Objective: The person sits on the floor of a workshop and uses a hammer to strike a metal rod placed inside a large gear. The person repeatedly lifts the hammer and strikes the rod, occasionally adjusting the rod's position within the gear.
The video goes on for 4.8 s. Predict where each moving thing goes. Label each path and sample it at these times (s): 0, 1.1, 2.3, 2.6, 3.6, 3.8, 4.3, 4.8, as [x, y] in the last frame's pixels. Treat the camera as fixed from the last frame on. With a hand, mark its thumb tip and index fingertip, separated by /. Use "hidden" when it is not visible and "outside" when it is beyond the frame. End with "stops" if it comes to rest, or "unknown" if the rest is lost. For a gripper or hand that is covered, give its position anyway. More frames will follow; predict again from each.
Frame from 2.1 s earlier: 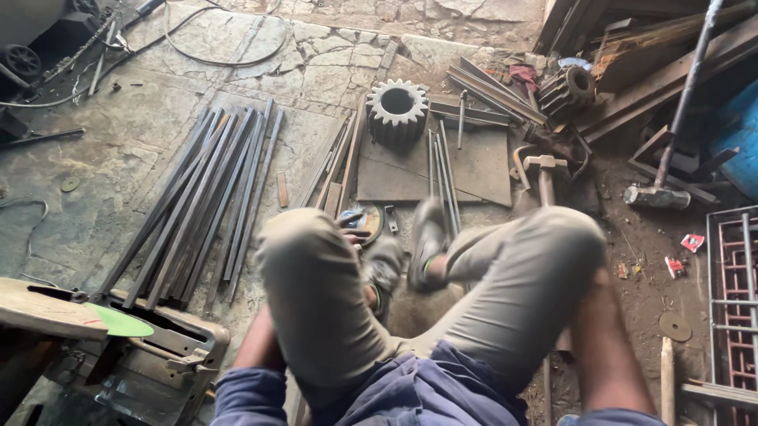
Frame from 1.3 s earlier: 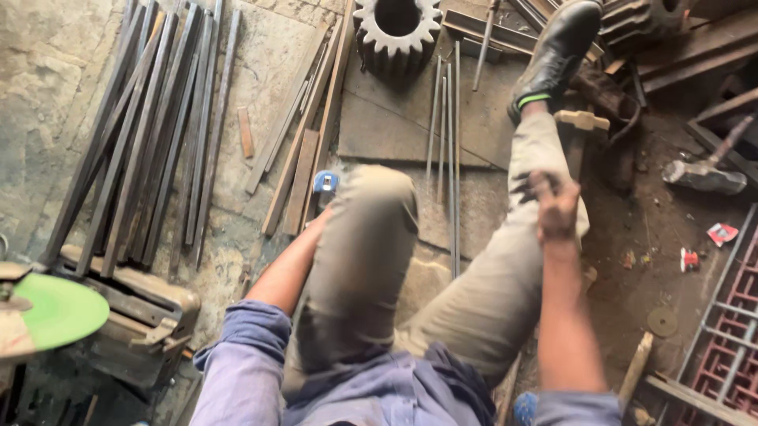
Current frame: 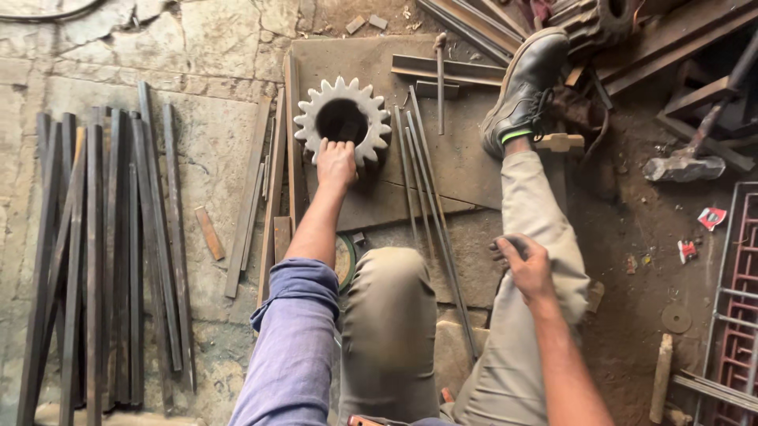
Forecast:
large steel gear with pale top: [342, 123] [341, 139] [338, 147] [337, 132] [332, 92] [332, 88] [339, 93] [346, 117]
small square metal block: hidden [347, 152] [347, 152] [347, 152] hidden hidden [335, 104] [414, 169]
left hand: [352, 168]/[350, 150] [383, 178]/[360, 164] [338, 174]/[292, 183] [331, 161]/[297, 159] [324, 119]/[286, 111] [326, 120]/[288, 111] [320, 120]/[286, 114] [337, 217]/[323, 204]
right hand: [501, 243]/[496, 240] [475, 233]/[474, 233] [381, 183]/[406, 166] [376, 178]/[394, 175] [333, 120]/[332, 105] [335, 126]/[341, 117] [346, 111]/[344, 102] [421, 161]/[418, 156]

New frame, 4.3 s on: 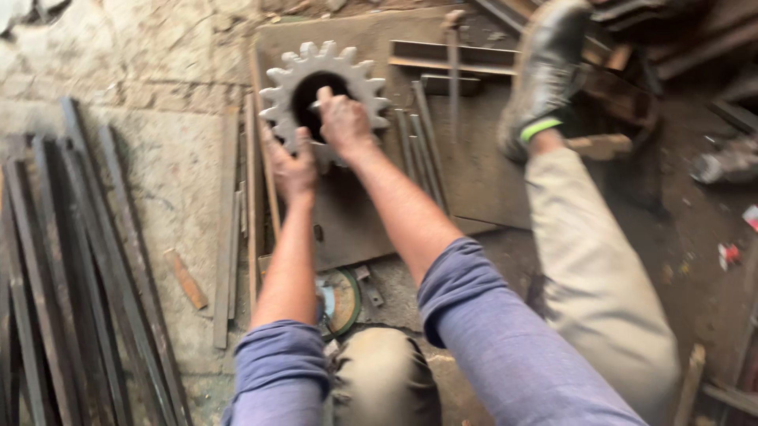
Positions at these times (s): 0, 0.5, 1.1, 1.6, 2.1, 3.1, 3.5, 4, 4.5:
large steel gear with pale top: [322, 102] [330, 124] stops
small hammer with steel handle: hidden hidden [352, 351] [352, 351] [352, 351] [352, 351] [352, 352] [307, 342] [443, 185]
small square metal block: [317, 108] [417, 176] [444, 203] [465, 225] [365, 124] hidden hidden hidden hidden
blue tape measure: [324, 302] [324, 302] [324, 302] [309, 307] [326, 313] [323, 289] stops
left hand: [303, 129]/[260, 124] [335, 236]/[317, 221] [357, 305]/[340, 292] [327, 306]/[311, 289] [336, 314]/[321, 298] [354, 332]/[308, 319] [345, 335]/[332, 321] [282, 303]/[265, 299] [430, 178]/[393, 151]
right hand: [331, 113]/[328, 101] [424, 164]/[419, 157] [434, 221]/[431, 217] [469, 220]/[467, 211] [382, 145]/[386, 122] [434, 283]/[429, 272] [435, 294]/[430, 276] [407, 281]/[402, 244] [444, 225]/[457, 225]

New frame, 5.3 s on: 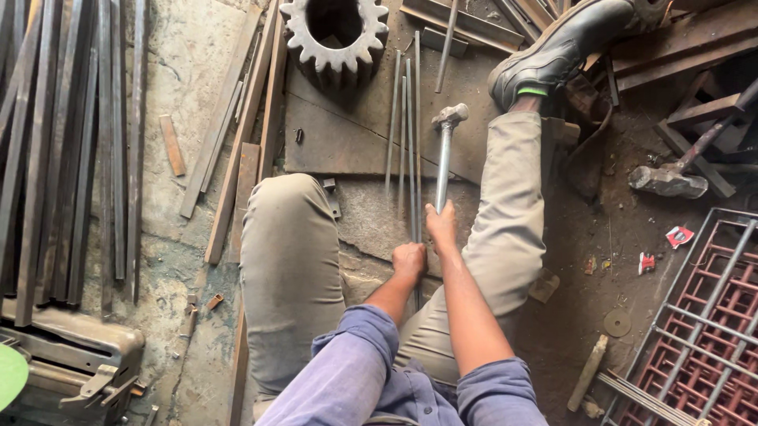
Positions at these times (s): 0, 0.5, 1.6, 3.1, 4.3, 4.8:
small hammer with steel handle: [445, 154] [450, 161] [474, 137] [454, 174] [458, 164] [471, 52]
long thin metal rod: [418, 172] [408, 160] [439, 67] [391, 21] [350, 48] [373, 10]
left hand: [420, 259]/[419, 260] [401, 240]/[390, 242] [445, 139]/[433, 109] [385, 83]/[415, 74] [339, 134]/[348, 150] [355, 106]/[350, 118]
right hand: [429, 205]/[442, 203] [426, 202]/[442, 198] [371, 169]/[381, 154] [436, 189]/[458, 190] [454, 184]/[430, 186] [453, 141]/[443, 140]

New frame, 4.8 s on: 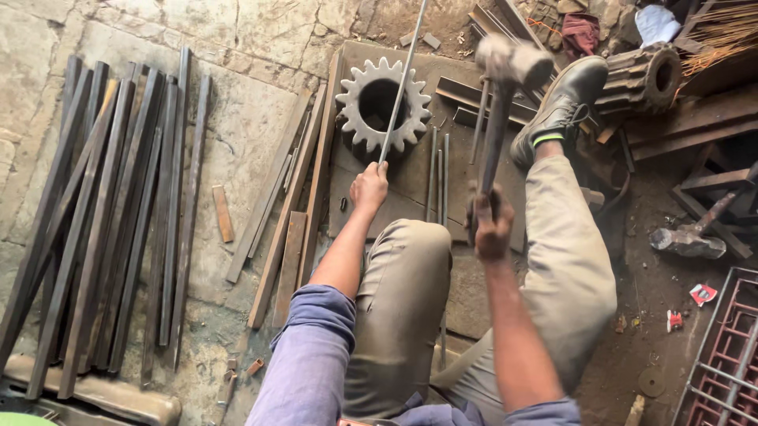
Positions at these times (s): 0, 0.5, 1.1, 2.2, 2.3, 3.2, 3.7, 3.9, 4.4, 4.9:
small hammer with steel handle: [499, 124] [407, 111] [439, 144] [454, 120] [467, 102] [416, 160] [431, 189] [430, 187] [451, 118] [427, 134]
long thin metal rod: [403, 83] [396, 83] [399, 97] [396, 90] [392, 97] [393, 105] [421, 68] [421, 71] [381, 102] [393, 118]
left hand: [384, 162]/[379, 172] [378, 172]/[372, 181] [382, 175]/[386, 194] [373, 179]/[372, 198] [369, 192]/[369, 210] [392, 160]/[400, 178] [422, 93]/[445, 104] [420, 95]/[442, 106] [359, 205]/[362, 221] [359, 226]/[360, 238]
right hand: [484, 197]/[474, 195] [442, 172]/[436, 179] [451, 188]/[450, 208] [459, 177]/[452, 198] [469, 172]/[457, 187] [432, 198]/[432, 221] [434, 196]/[432, 221] [434, 197]/[433, 221] [458, 179]/[450, 197] [436, 182]/[444, 200]

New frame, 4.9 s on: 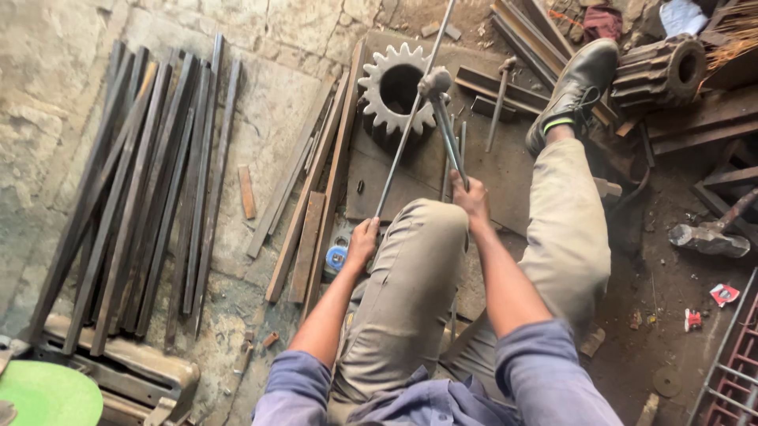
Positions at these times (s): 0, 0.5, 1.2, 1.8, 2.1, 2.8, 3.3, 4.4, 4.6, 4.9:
small hammer with steel handle: [447, 128] [447, 144] [439, 123] [441, 123] [448, 137] [448, 120] [453, 136] [455, 172] [454, 133] [475, 106]
long thin metal rod: [413, 112] [430, 102] [476, 64] [484, 54] [430, 101] [429, 90] [420, 115] [462, 83] [422, 101] [415, 111]
left hand: [376, 216]/[376, 229] [428, 132]/[439, 137] [477, 96]/[504, 120] [487, 77]/[503, 114] [413, 150]/[421, 167] [385, 186]/[383, 199] [392, 182]/[398, 199] [453, 119]/[481, 126] [401, 160]/[402, 178] [362, 216]/[363, 231]
right hand: [453, 175]/[460, 194] [453, 185]/[455, 207] [453, 205]/[458, 204] [457, 191]/[458, 199] [456, 182]/[453, 207] [461, 163]/[461, 184] [459, 180]/[460, 202] [460, 184]/[457, 204] [463, 178]/[455, 203] [480, 167]/[469, 187]

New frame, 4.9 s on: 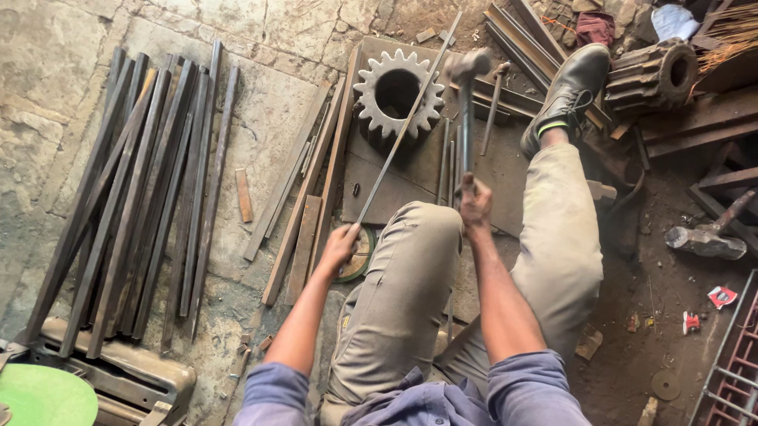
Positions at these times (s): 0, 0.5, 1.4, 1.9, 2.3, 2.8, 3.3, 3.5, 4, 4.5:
small hammer with steel handle: [465, 116] [444, 126] [432, 131] [432, 131] [432, 127] [448, 123] [446, 126] [444, 139] [429, 126] [430, 115]
long thin metal rod: [407, 121] [387, 149] [461, 86] [469, 78] [463, 73] [404, 107] [412, 108] [407, 109] [452, 78] [460, 63]
left hand: [357, 226]/[357, 241] [337, 263]/[340, 273] [464, 138]/[493, 136] [472, 118]/[496, 139] [464, 119]/[489, 141] [377, 207]/[383, 218] [386, 213]/[386, 218] [376, 209]/[380, 220] [457, 126]/[479, 135] [462, 103]/[491, 112]
right hand: [472, 176]/[462, 196] [448, 172]/[453, 191] [447, 204]/[452, 208] [454, 197]/[447, 197] [451, 202]/[447, 206] [458, 181]/[453, 202] [451, 175]/[454, 193] [450, 184]/[458, 199] [446, 201]/[448, 205] [443, 199]/[445, 206]

